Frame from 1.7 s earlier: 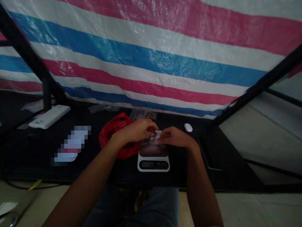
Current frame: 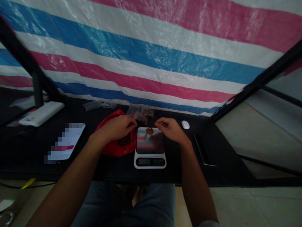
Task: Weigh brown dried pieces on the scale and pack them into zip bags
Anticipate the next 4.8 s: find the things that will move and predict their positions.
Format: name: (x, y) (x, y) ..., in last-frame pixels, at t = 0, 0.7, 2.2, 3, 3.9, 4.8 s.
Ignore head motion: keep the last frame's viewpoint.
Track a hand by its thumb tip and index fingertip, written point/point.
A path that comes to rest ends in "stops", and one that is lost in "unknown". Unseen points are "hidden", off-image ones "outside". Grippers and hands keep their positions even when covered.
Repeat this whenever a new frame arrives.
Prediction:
left hand: (134, 127)/(137, 128) (125, 134)/(129, 136) (151, 129)/(155, 133) (150, 128)/(157, 127) (149, 128)/(156, 124) (146, 129)/(155, 124)
right hand: (156, 124)/(155, 126) (156, 124)/(154, 127) (155, 131)/(153, 130) (155, 132)/(153, 130) (158, 141)/(155, 142) (154, 134)/(154, 134)

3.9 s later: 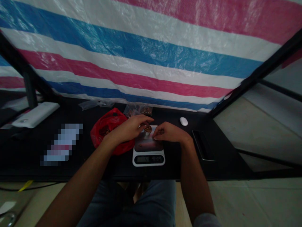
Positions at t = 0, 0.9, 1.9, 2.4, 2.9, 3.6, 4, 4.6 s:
small clear zip bag: (133, 111) (133, 111) (133, 111) (133, 111) (133, 111) (136, 115) (128, 113) (129, 118)
left hand: (146, 126)/(154, 121) (144, 127)/(152, 122) (141, 134)/(144, 135) (145, 127)/(149, 128) (136, 119)/(141, 113) (137, 118)/(138, 112) (136, 118)/(136, 108) (138, 127)/(141, 114)
right hand: (156, 139)/(153, 140) (151, 131)/(152, 131) (149, 159)/(148, 162) (154, 129)/(151, 129) (155, 127)/(153, 127) (155, 128)/(153, 128) (152, 135)/(150, 127) (149, 136)/(148, 127)

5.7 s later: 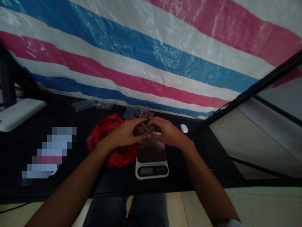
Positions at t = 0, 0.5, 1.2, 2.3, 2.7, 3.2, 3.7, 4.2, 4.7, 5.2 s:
small clear plastic cup: (150, 128) (147, 122) (152, 141) (151, 146) stops
small clear zip bag: (141, 129) (142, 131) (138, 120) (135, 116) (135, 117) (136, 120) (137, 120) (140, 118) (139, 123) (140, 124)
left hand: (146, 136)/(148, 121) (147, 129)/(144, 110) (143, 122)/(138, 115) (140, 120)/(137, 110) (140, 120)/(137, 111) (140, 124)/(138, 110) (142, 125)/(138, 106) (143, 121)/(142, 114) (140, 115)/(141, 116) (141, 117)/(141, 117)
right hand: (151, 133)/(146, 128) (145, 123)/(142, 121) (154, 146)/(150, 137) (152, 129)/(145, 130) (146, 129)/(143, 135) (147, 126)/(145, 126) (139, 119)/(136, 117) (147, 116)/(147, 119) (147, 119)/(147, 121) (145, 120)/(145, 122)

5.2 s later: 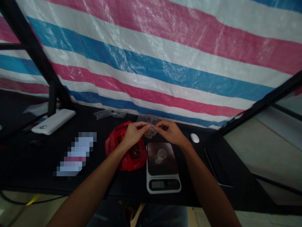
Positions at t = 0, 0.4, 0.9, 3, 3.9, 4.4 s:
small clear zip bag: (151, 131) (150, 132) (162, 127) (170, 131) stops
left hand: (152, 125)/(151, 125) (152, 126)/(151, 128) (136, 125)/(129, 115) (125, 148)/(128, 144) (131, 143)/(134, 143) (146, 145)/(149, 145)
right hand: (155, 128)/(155, 130) (151, 127)/(152, 129) (165, 122)/(164, 123) (133, 141)/(129, 143) (162, 153)/(160, 155) (162, 155)/(160, 155)

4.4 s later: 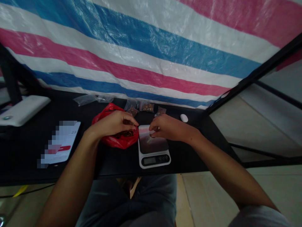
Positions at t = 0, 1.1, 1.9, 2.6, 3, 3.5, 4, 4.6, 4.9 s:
white digital scale: (154, 147) (153, 147) (152, 134) stops
left hand: (136, 128)/(139, 128) (150, 127)/(154, 128) (125, 130)/(129, 131) (117, 133)/(124, 131) (118, 131)/(124, 131) (118, 128)/(124, 128) (120, 128)/(125, 128) (122, 128)/(126, 127) (123, 127)/(127, 127)
right hand: (152, 135)/(150, 135) (154, 171)/(155, 166) (148, 140)/(146, 141) (130, 128)/(127, 129) (127, 130)/(125, 128) (129, 127)/(126, 129) (131, 126)/(128, 128) (157, 123)/(156, 126) (156, 124)/(154, 125)

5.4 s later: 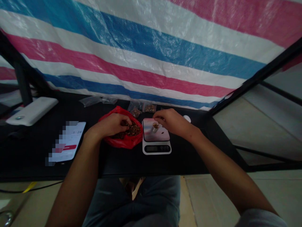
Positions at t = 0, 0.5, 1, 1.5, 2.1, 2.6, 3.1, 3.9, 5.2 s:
left hand: (128, 128)/(131, 127) (133, 127)/(135, 126) (155, 123)/(159, 125) (157, 124)/(162, 125) (120, 133)/(123, 129) (125, 132)/(132, 125) (125, 131)/(131, 129) (126, 127)/(133, 128) (155, 124)/(164, 123)
right hand: (156, 118)/(153, 123) (165, 132)/(162, 134) (164, 125)/(161, 127) (167, 129)/(165, 130) (163, 126)/(161, 126) (161, 125)/(160, 127) (164, 132)/(163, 130) (159, 121)/(158, 123) (161, 122)/(159, 122)

